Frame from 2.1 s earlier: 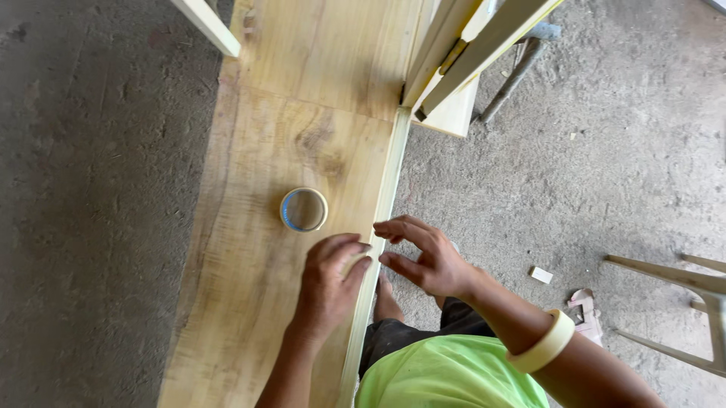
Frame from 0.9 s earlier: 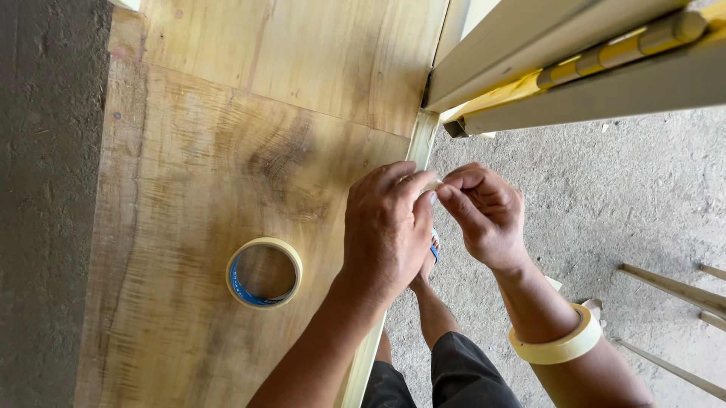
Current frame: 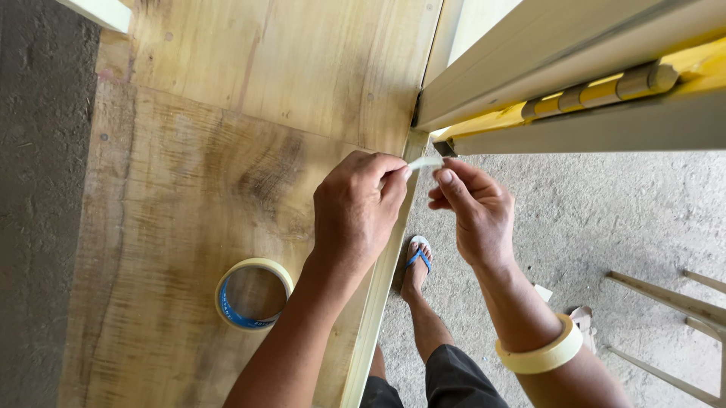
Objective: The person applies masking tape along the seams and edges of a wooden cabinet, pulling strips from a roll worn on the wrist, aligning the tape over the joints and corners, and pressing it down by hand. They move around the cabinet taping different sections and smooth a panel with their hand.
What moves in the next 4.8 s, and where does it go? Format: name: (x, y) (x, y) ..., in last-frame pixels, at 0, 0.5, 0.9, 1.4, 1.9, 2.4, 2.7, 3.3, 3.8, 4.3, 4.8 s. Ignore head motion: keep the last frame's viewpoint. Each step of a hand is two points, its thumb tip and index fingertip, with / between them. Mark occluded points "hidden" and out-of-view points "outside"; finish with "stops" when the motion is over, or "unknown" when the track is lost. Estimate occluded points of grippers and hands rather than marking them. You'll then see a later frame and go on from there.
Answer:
short masking tape strip: (424, 163) (431, 136) (428, 133) (435, 137) (438, 131) (444, 128) (444, 128) (437, 124) (432, 122) (431, 119) (440, 114)
left hand: (401, 169)/(396, 166) (412, 152)/(406, 154) (421, 147)/(416, 148) (431, 146)/(421, 146) (432, 157)/(429, 153) (433, 144)/(427, 144) (438, 145)/(430, 138) (429, 134)/(426, 132) (425, 128)/(417, 117) (421, 122)/(411, 113) (422, 126)/(408, 124)
right hand: (450, 178)/(444, 168) (458, 148)/(449, 138) (461, 105)/(440, 111) (465, 105)/(445, 105) (467, 104)/(448, 94) (469, 110)/(445, 97) (458, 109)/(439, 95) (463, 97)/(445, 99) (457, 117)/(449, 102) (454, 116)/(446, 101) (472, 108)/(461, 95)

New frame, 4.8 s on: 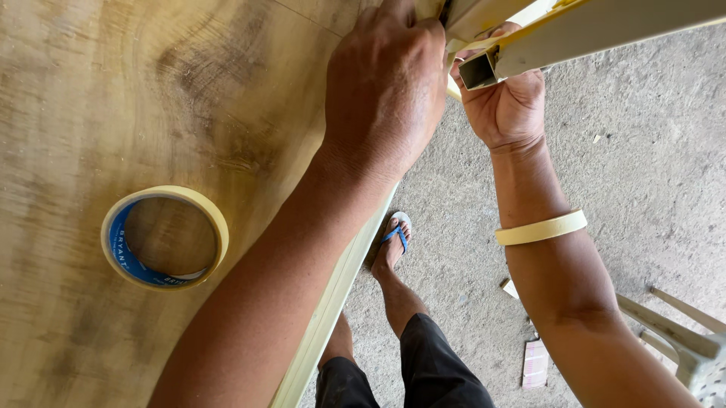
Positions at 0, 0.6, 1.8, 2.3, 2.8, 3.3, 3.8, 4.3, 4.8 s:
short masking tape strip: (465, 46) (463, 51) (440, 51) (444, 48) (447, 45) (447, 39) (447, 39) (447, 39) hidden
left hand: (440, 55)/(423, 47) (425, 52)/(422, 66) (444, 73)/(434, 43) (474, 80)/(431, 26) (416, 287)/(405, 248) (404, 338)/(404, 304) (401, 350)/(407, 319) (425, 304)/(428, 269) (472, 57)/outside
right hand: (509, 44)/(497, 26) (493, 32)/(489, 12) (482, 11)/(483, 2) outside (533, 4)/outside (501, 30)/outside (497, 13)/outside outside (464, 3)/(430, 2)

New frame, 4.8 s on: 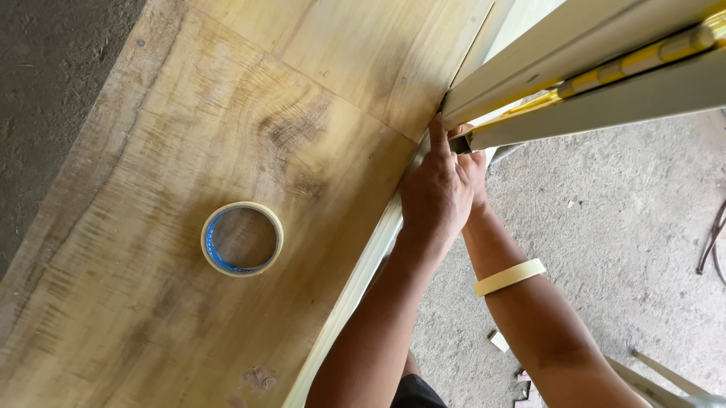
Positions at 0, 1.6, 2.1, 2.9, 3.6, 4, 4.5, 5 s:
masking tape roll with blue core: (242, 239) (242, 239) outside outside outside outside outside outside
left hand: (459, 135)/(437, 89) (280, 272)/(259, 237) (410, 392)/(416, 380) outside outside outside outside outside
right hand: (453, 103)/(432, 99) (430, 283)/(411, 269) outside/(509, 366) outside/(611, 392) outside outside outside outside

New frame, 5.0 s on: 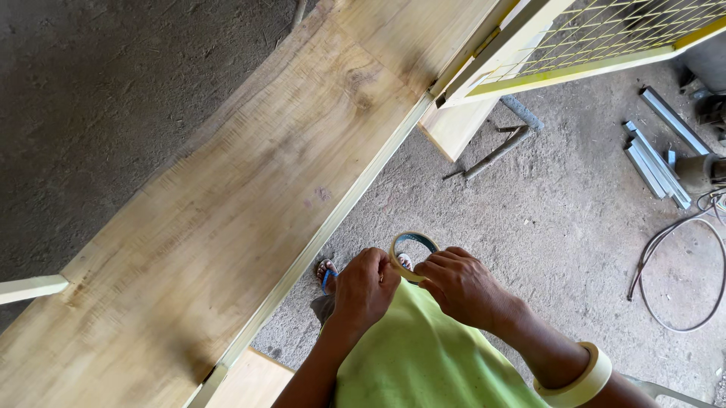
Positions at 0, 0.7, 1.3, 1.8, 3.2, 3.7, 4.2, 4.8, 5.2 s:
masking tape roll with blue core: (414, 257) (403, 261) (413, 248) (420, 228) (535, 240) (339, 158) (304, 134) stops
short masking tape strip: hidden hidden (378, 244) (369, 238) hidden (319, 308) (332, 254) (417, 174) (420, 144)
left hand: (391, 265)/(385, 264) (383, 261)/(382, 263) (359, 238)/(358, 239) (342, 240)/(340, 240) (346, 241)/(342, 243) (334, 293)/(326, 292) (339, 254)/(333, 253) (421, 173)/(417, 165) (416, 142)/(418, 137)
right hand: (422, 285)/(417, 276) (402, 280)/(405, 276) (400, 256)/(410, 256) (402, 250)/(407, 248) (513, 277)/(513, 275) (340, 178)/(336, 177) (363, 215)/(354, 206) (432, 182)/(423, 172) (424, 153)/(426, 143)

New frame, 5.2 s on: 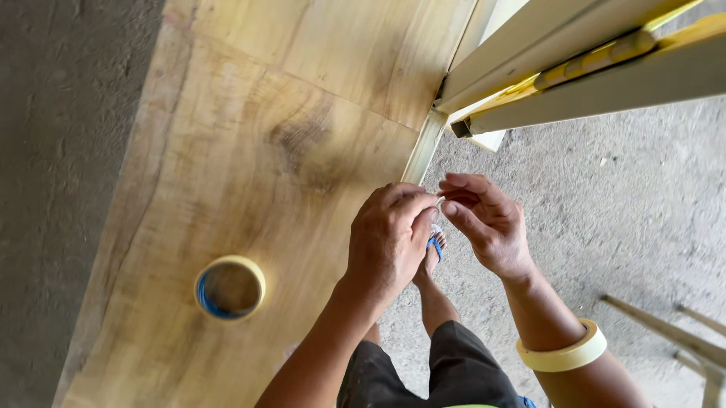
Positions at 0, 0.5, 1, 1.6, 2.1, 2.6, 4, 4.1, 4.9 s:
short masking tape strip: (439, 203) (410, 167) (437, 136) (449, 114) (444, 76) (433, 78) (430, 62) (428, 62) (424, 66)
left hand: (431, 211)/(432, 200) (430, 183)/(394, 128) (415, 142)/(411, 139) (434, 117)/(429, 120) (434, 99)/(427, 95) (434, 100)/(439, 81) (434, 84)/(437, 73) (436, 85)/(438, 74) (433, 88)/(432, 76)
right hand: (449, 211)/(448, 187) (442, 175)/(444, 174) (504, 156)/(503, 150) (505, 88)/(496, 80) (473, 77)/(472, 65) (469, 79)/(472, 60) (479, 51)/(468, 45) (476, 50)/(468, 37) (501, 7)/(472, 29)

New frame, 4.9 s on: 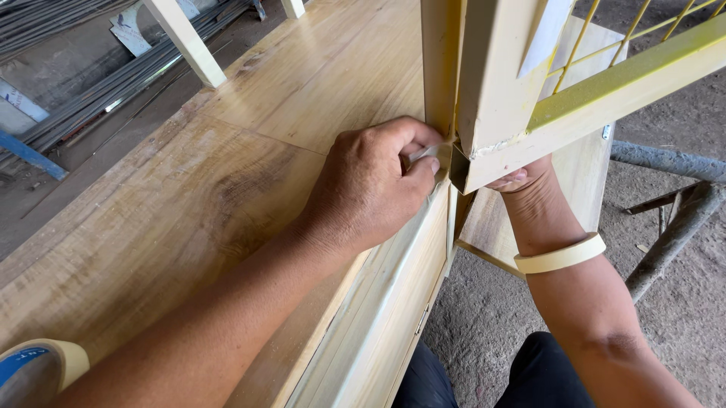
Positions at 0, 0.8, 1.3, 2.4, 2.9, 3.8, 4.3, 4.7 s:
short masking tape strip: (427, 151) (431, 132) (401, 99) (416, 219) (402, 122) (412, 154) (431, 167) (457, 159)
hinged metal door with yellow wire mesh: (607, 54) (607, 54) outside (713, 28) outside outside outside outside
left hand: (431, 157)/(430, 147) (415, 147)/(403, 105) (383, 119)/(365, 83) (406, 227)/(412, 207) (382, 141)/(373, 120) (392, 167)/(381, 147) (407, 181)/(398, 157) (422, 170)/(422, 150)
right hand: (509, 97)/(479, 116) (532, 100)/(502, 98) (708, 40)/(661, 48) outside outside outside (609, 157)/(602, 162) (526, 205)/(548, 168)

